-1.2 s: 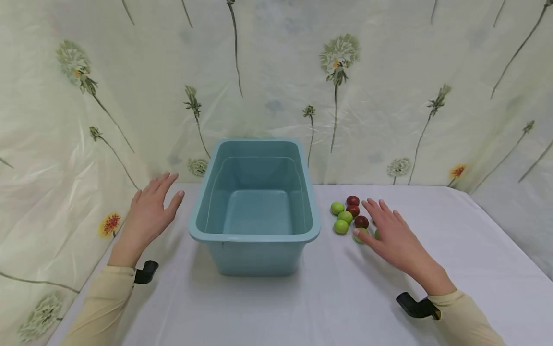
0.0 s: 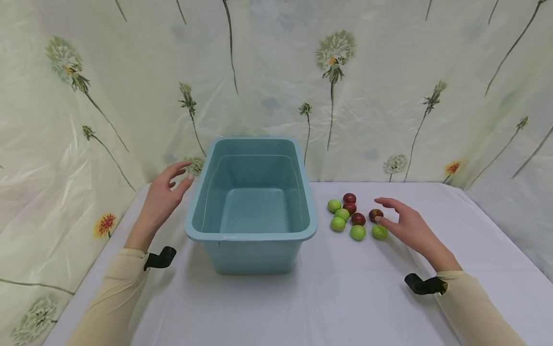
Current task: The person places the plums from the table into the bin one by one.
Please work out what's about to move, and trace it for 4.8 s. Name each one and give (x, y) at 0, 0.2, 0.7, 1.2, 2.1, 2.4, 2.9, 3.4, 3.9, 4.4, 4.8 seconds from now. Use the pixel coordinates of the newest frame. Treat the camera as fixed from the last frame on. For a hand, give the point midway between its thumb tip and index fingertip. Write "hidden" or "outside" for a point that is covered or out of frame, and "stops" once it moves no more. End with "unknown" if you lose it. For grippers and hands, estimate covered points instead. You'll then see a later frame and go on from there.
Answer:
red plum: (376, 215) (376, 215) (376, 215) (376, 215) (375, 214) (374, 214) (372, 208) (365, 201) (358, 194) (346, 187) (339, 182)
left hand: (207, 169) (208, 167) (215, 164) (220, 166) stops
right hand: (382, 208) (383, 208) (383, 207) (383, 209) (380, 212) (380, 212) (378, 206) (372, 199) (364, 193) (355, 186) (347, 181)

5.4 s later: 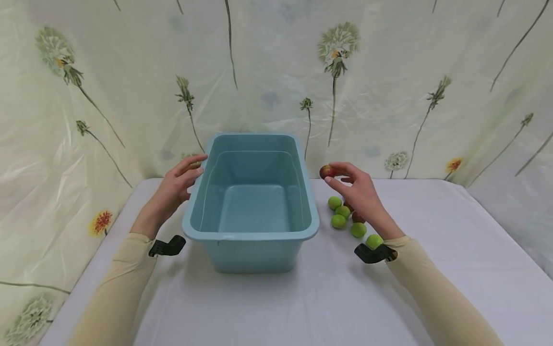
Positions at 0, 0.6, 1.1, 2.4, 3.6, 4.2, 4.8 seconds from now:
red plum: (327, 172) (317, 160) (303, 148) (264, 164) (267, 225) stops
right hand: (336, 172) (327, 161) (315, 149) (274, 167) (293, 158) (320, 161) (342, 162)

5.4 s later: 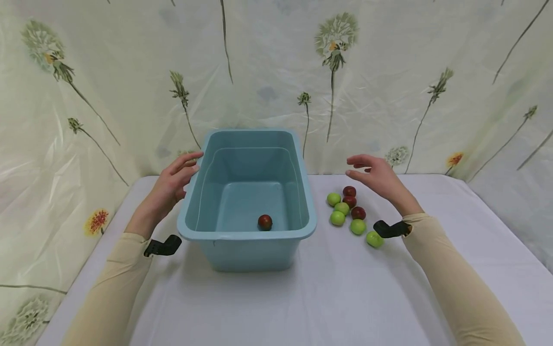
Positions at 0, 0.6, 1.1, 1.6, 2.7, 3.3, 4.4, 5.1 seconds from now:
red plum: (349, 192) (349, 192) (349, 192) (350, 191) (351, 184) (344, 175) (327, 152) (296, 144)
right hand: (355, 168) (357, 181) (357, 186) (355, 189) (357, 182) (350, 174) (336, 151) (308, 143)

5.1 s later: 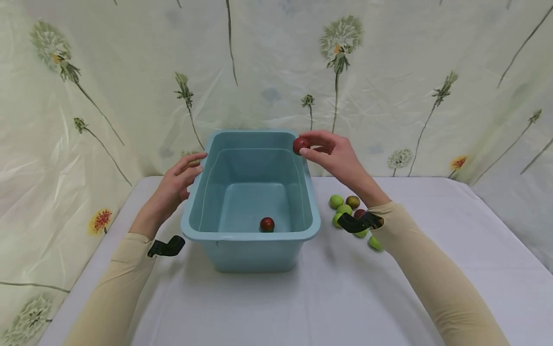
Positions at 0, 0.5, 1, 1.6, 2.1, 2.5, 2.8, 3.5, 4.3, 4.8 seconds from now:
red plum: (301, 146) (282, 149) (268, 159) (265, 185) (284, 213) stops
right hand: (311, 145) (293, 149) (277, 159) (275, 167) (280, 165) (295, 160) (311, 160) (339, 176) (364, 201) (375, 213)

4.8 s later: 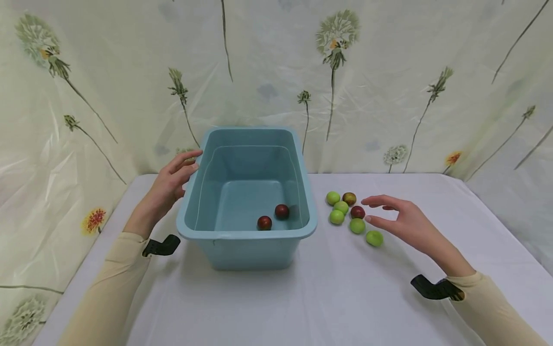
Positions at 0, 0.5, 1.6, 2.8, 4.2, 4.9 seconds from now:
green plum: (374, 237) (374, 237) (373, 236) (360, 214) (337, 182) (320, 161)
right hand: (371, 210) (378, 223) (378, 233) (366, 212) (345, 182) (329, 162)

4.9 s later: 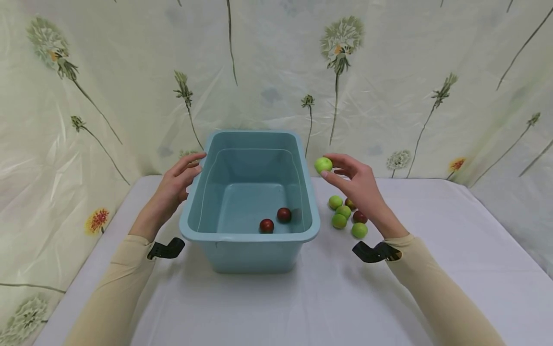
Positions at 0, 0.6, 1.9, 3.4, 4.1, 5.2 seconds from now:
green plum: (323, 165) (309, 154) (266, 161) (247, 185) stops
right hand: (332, 166) (319, 155) (275, 165) (313, 161) (334, 175) (341, 199)

